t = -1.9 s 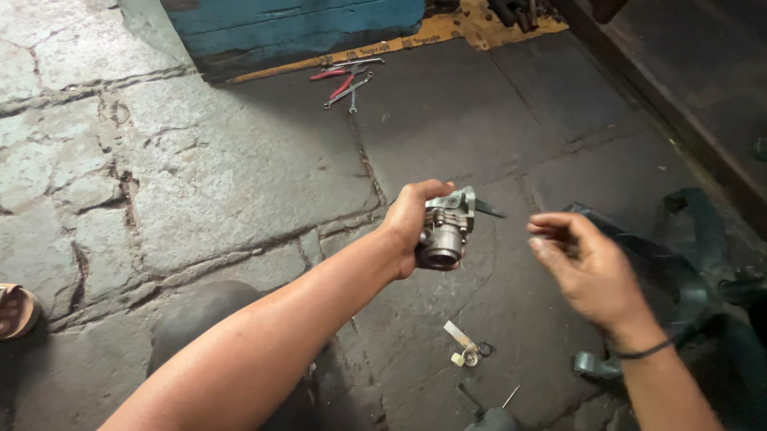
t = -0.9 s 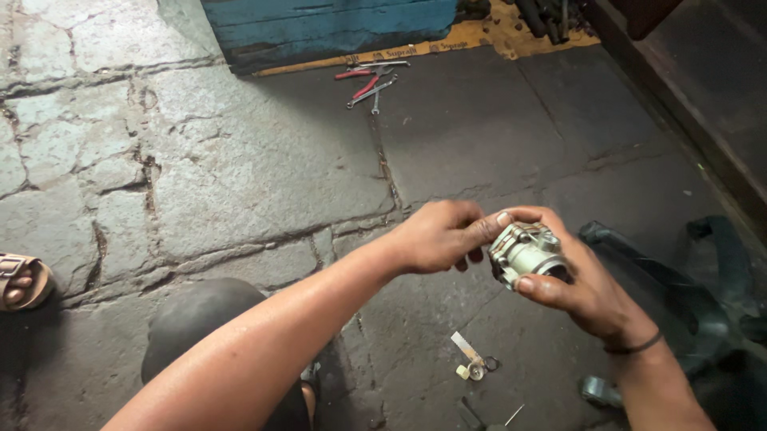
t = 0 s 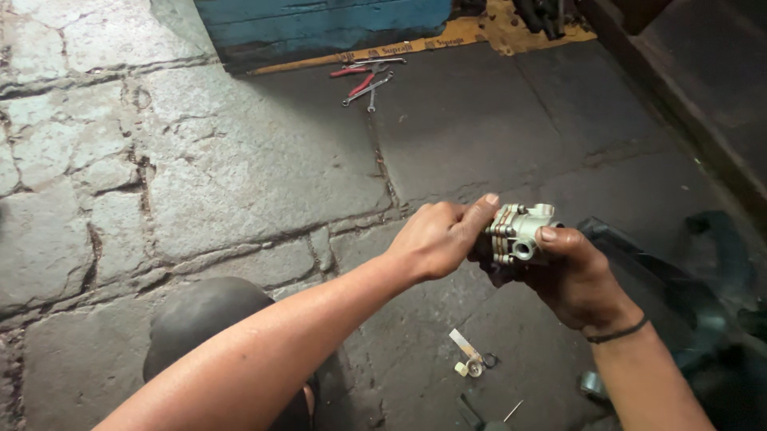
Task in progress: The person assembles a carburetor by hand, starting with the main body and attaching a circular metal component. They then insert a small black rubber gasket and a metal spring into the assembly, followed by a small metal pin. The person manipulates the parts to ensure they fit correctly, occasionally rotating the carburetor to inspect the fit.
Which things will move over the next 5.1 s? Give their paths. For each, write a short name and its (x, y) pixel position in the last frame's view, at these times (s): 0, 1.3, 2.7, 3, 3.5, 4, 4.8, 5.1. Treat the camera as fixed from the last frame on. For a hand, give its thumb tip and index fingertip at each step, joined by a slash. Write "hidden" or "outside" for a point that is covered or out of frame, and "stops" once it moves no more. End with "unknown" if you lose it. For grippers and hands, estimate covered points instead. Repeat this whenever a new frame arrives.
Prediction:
metal carburetor body: (515, 239) (510, 240) (485, 242) (463, 212) (459, 216) (449, 221) (466, 212) (476, 216)
left hand: (496, 198)/(473, 247) (480, 208)/(462, 268) (497, 187)/(486, 239) (452, 153)/(483, 214) (446, 152)/(467, 194) (427, 154)/(461, 193) (480, 180)/(486, 204) (494, 193)/(495, 206)
right hand: (549, 232)/(492, 234) (545, 198)/(477, 228) (511, 208)/(475, 233) (516, 224)/(487, 208) (496, 243)/(491, 206) (453, 281)/(477, 229) (461, 256)/(483, 234) (544, 218)/(513, 247)

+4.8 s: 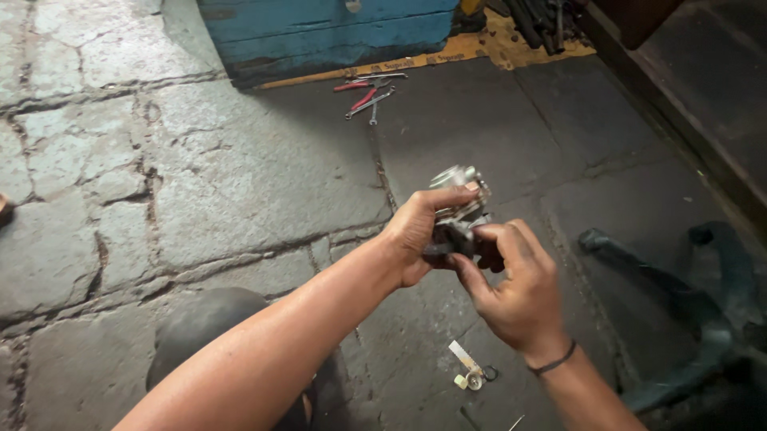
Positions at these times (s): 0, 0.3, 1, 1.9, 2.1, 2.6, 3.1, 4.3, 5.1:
metal carburetor body: (458, 213) (469, 217) (473, 216) (458, 206) (459, 205) (461, 203) (453, 204) (441, 194) (452, 196)
left hand: (471, 182)/(479, 206) (484, 195)/(487, 208) (507, 217)/(466, 198) (464, 183)/(459, 185) (467, 184)/(459, 185) (467, 185)/(460, 188) (460, 183)/(457, 184) (437, 166)/(448, 176) (451, 170)/(455, 175)
right hand: (453, 256)/(475, 234) (535, 219)/(507, 248) (498, 236)/(477, 277) (483, 230)/(466, 257) (493, 220)/(465, 265) (485, 216)/(443, 269) (474, 217)/(425, 266) (459, 214)/(426, 257) (462, 211)/(421, 251)

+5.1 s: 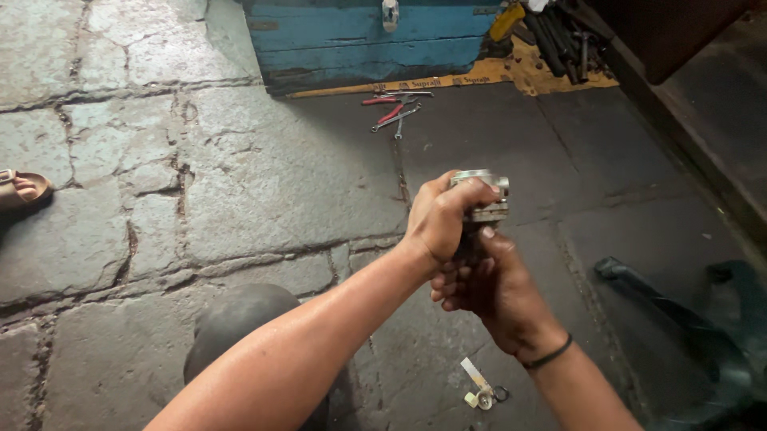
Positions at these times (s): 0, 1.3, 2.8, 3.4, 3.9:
metal carburetor body: (479, 210) (495, 230) (489, 225) (486, 230) (483, 228)
left hand: (481, 185)/(483, 190) (499, 200)/(503, 209) (489, 196)/(500, 207) (483, 201)/(492, 209) (484, 204)/(491, 213)
right hand: (489, 225)/(445, 262) (516, 239)/(468, 285) (499, 250)/(469, 281) (494, 249)/(466, 286) (493, 251)/(466, 287)

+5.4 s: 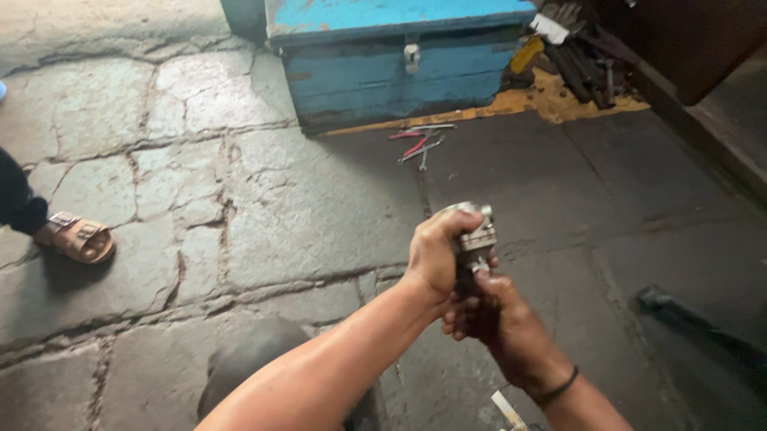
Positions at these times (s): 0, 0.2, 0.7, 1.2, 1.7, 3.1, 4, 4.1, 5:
metal carburetor body: (475, 242) (480, 244) (485, 241) (482, 243) (483, 244) (486, 251) (478, 246) (464, 242) (454, 240)
left hand: (468, 215)/(479, 221) (479, 221)/(483, 223) (485, 219)/(488, 222) (480, 218)/(489, 221) (480, 217)/(492, 231) (478, 218)/(500, 241) (469, 210)/(482, 225) (452, 201)/(463, 210) (441, 198)/(450, 209)
right hand: (484, 270)/(455, 296) (489, 265)/(456, 294) (496, 263)/(467, 298) (495, 267)/(462, 292) (495, 269)/(466, 295) (499, 273)/(474, 296) (515, 266)/(462, 306) (509, 277)/(458, 314) (539, 389)/(484, 415)

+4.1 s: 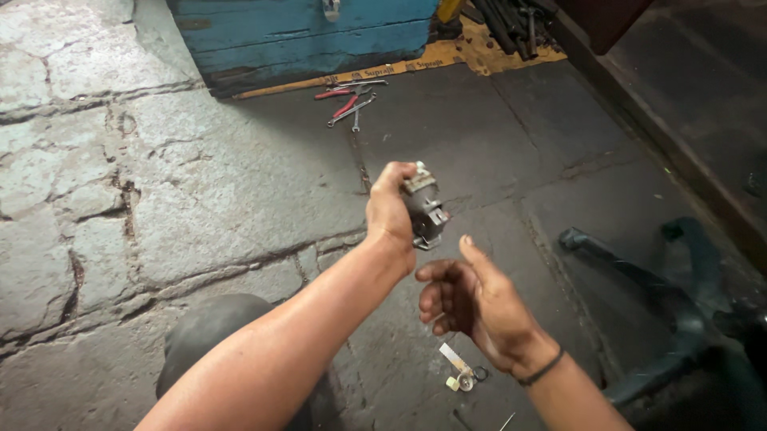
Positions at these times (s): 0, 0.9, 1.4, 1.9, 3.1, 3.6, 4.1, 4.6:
metal carburetor body: (423, 207) (412, 207) (406, 209) (408, 207) (404, 208) (391, 207) (380, 206) (408, 176)
left hand: (407, 165)/(419, 174) (396, 163)/(405, 173) (391, 165)/(402, 172) (391, 165)/(408, 176) (384, 167)/(409, 175) (372, 168)/(393, 173) (359, 165)/(379, 173) (388, 132)/(403, 146)
right hand: (472, 239)/(425, 282) (514, 346)/(464, 381) (594, 390)/(545, 392) outside outside outside unknown

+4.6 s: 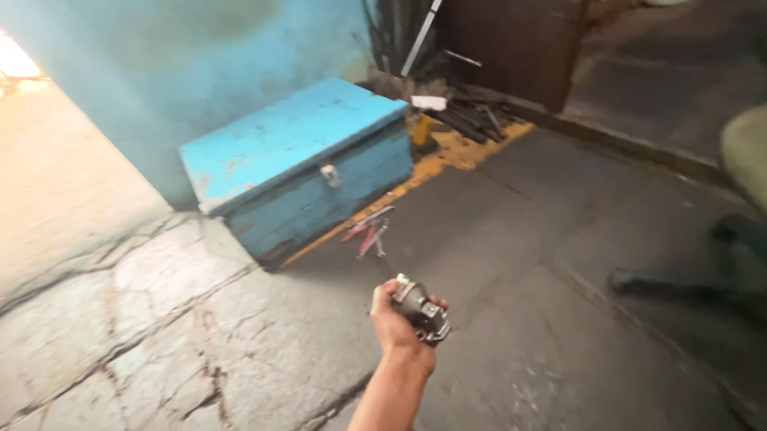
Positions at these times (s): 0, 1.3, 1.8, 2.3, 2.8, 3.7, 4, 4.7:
metal carburetor body: (419, 310) (405, 300) (468, 313) (493, 310) (485, 311) (496, 320) (505, 326) (496, 322)
left hand: (389, 281)/(406, 286) (393, 288)/(398, 284) (480, 303)/(473, 295) (500, 305)/(491, 298) (486, 298)/(485, 294) (510, 325)/(497, 290) (522, 330)/(500, 295) (500, 319)/(509, 311)
right hand: (664, 237)/(675, 157) (470, 303)/(452, 333) (515, 318)/(460, 340) (530, 326)/(499, 347) (520, 329)/(495, 354) (512, 361)/(479, 351) (506, 372)/(484, 357) (499, 360)/(483, 351)

